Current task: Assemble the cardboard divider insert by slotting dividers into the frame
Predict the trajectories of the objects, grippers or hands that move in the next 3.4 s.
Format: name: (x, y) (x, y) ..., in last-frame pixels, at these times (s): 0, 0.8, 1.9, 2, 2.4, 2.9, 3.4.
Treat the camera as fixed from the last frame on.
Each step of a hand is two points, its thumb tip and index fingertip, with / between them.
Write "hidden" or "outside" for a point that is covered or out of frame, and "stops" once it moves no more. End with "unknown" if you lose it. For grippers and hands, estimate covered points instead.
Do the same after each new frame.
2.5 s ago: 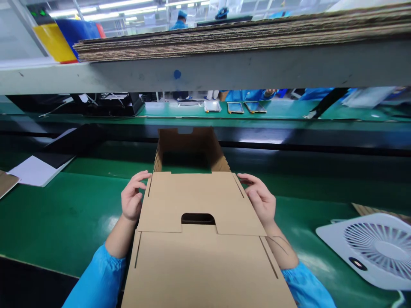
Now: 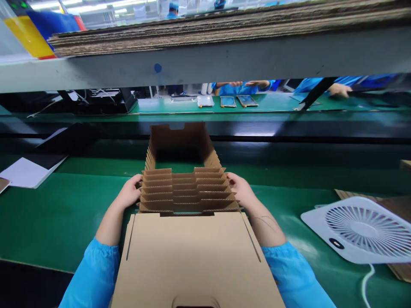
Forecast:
slotted cardboard divider: hidden hidden hidden hidden (196, 225) (194, 231) (190, 205)
slotted cardboard divider: (194, 260) (195, 278) (193, 206) (193, 215) (200, 228) (196, 232) (196, 238)
left hand: (148, 189)/(147, 183) (133, 244)/(129, 239) (146, 177)/(143, 172) (146, 179)/(143, 175) (137, 194)/(144, 188) (140, 196)/(143, 190) (145, 182)/(143, 178)
right hand: (218, 185)/(219, 179) (248, 198)/(239, 194) (231, 173)/(221, 182) (232, 176)/(225, 188) (242, 181)/(231, 177) (252, 196)/(234, 187) (236, 180)/(231, 177)

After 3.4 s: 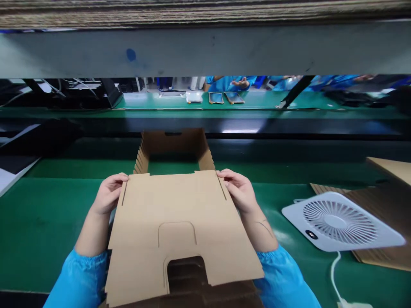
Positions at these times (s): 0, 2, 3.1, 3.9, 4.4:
slotted cardboard divider: (176, 210) (175, 188) hidden hidden hidden
slotted cardboard divider: hidden (185, 233) (183, 210) (177, 160) (180, 172)
left hand: (127, 187)/(126, 182) (128, 198)/(130, 193) (126, 178)/(128, 180) (130, 185)/(126, 186) (131, 188)/(128, 188)
right hand: (222, 181)/(218, 177) (213, 191)/(216, 189) (220, 180)/(220, 181) (216, 181)/(217, 180) (215, 180)/(219, 181)

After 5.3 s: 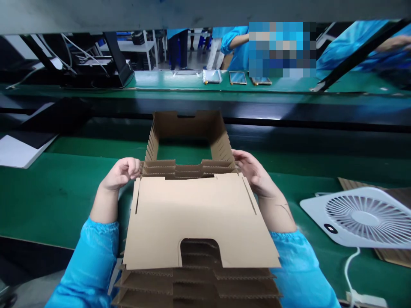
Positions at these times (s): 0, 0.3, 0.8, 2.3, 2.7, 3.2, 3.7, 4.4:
slotted cardboard divider: hidden hidden (197, 192) (194, 187) (191, 185) (191, 178) (190, 182) (193, 166)
slotted cardboard divider: (198, 220) (196, 218) (195, 197) (194, 194) (194, 195) (195, 191) (192, 191) (194, 173)
left hand: (130, 177)/(128, 173) (136, 182)/(129, 177) (141, 160)/(135, 163) (133, 167)/(139, 163) (138, 165)/(141, 161) (139, 164)/(137, 160) (137, 159)/(138, 158) (139, 157)/(136, 155)
right hand: (249, 179)/(232, 158) (251, 184)/(232, 152) (242, 161)/(237, 153) (247, 164)/(244, 172) (248, 162)/(243, 165) (247, 162)/(242, 170) (246, 162)/(238, 168) (241, 162)/(236, 163)

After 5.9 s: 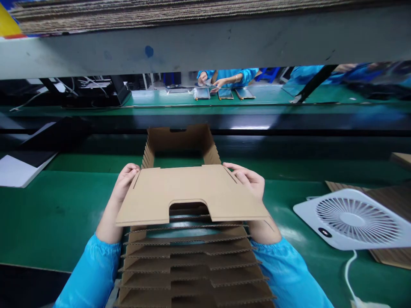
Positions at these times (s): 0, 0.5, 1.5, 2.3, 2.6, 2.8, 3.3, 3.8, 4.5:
slotted cardboard divider: (188, 191) (188, 201) (188, 200) (185, 199) (185, 198) (186, 194) (181, 158) (180, 153) (182, 165)
slotted cardboard divider: (188, 195) (188, 206) (190, 219) stops
left hand: (137, 170)/(135, 171) (135, 179)/(133, 173) (132, 177)/(134, 173) (138, 175)/(136, 173) (139, 175)/(137, 175) (140, 173)/(138, 175) (140, 170)/(137, 173) (142, 170)/(136, 172) (143, 173)/(139, 174)
right hand: (235, 171)/(230, 178) (241, 172)/(234, 178) (231, 167)/(228, 168) (231, 170)/(225, 170) (226, 171)/(223, 168) (226, 170)/(223, 170) (228, 167)/(224, 168) stops

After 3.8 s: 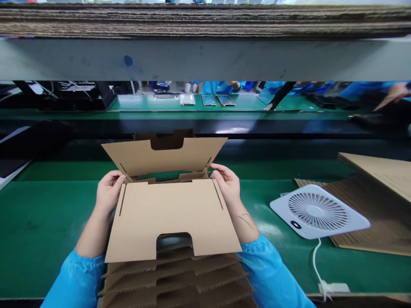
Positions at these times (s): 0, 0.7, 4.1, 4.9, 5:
slotted cardboard divider: (166, 157) (168, 169) hidden hidden hidden
slotted cardboard divider: (172, 216) (172, 216) (173, 167) stops
slotted cardboard divider: (172, 220) (172, 220) hidden (198, 239) (198, 239)
left hand: (127, 176)/(121, 178) (128, 179)/(125, 180) (129, 181)/(128, 179) (127, 174)/(130, 174) (131, 175)/(131, 176)

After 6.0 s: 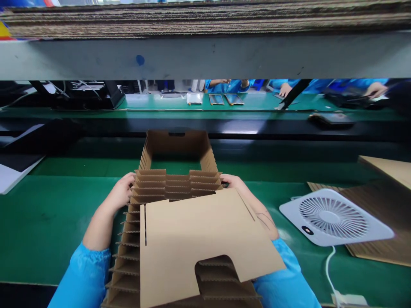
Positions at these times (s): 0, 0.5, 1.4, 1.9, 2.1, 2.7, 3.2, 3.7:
slotted cardboard divider: (205, 240) (204, 242) (212, 227) (209, 146) (196, 155) (182, 157) (178, 160) (175, 161)
left hand: (141, 185)/(141, 182) (131, 183)/(137, 173) (132, 186)/(140, 181) (133, 183)/(137, 184) (132, 179)/(131, 173) (137, 175)/(136, 182) (137, 178)/(133, 181) (140, 182)/(133, 179)
right hand: (215, 184)/(214, 184) (245, 199)/(237, 197) (240, 180)/(246, 183) (230, 170)/(235, 172) (225, 171)/(228, 172) (222, 170)/(221, 170) stops

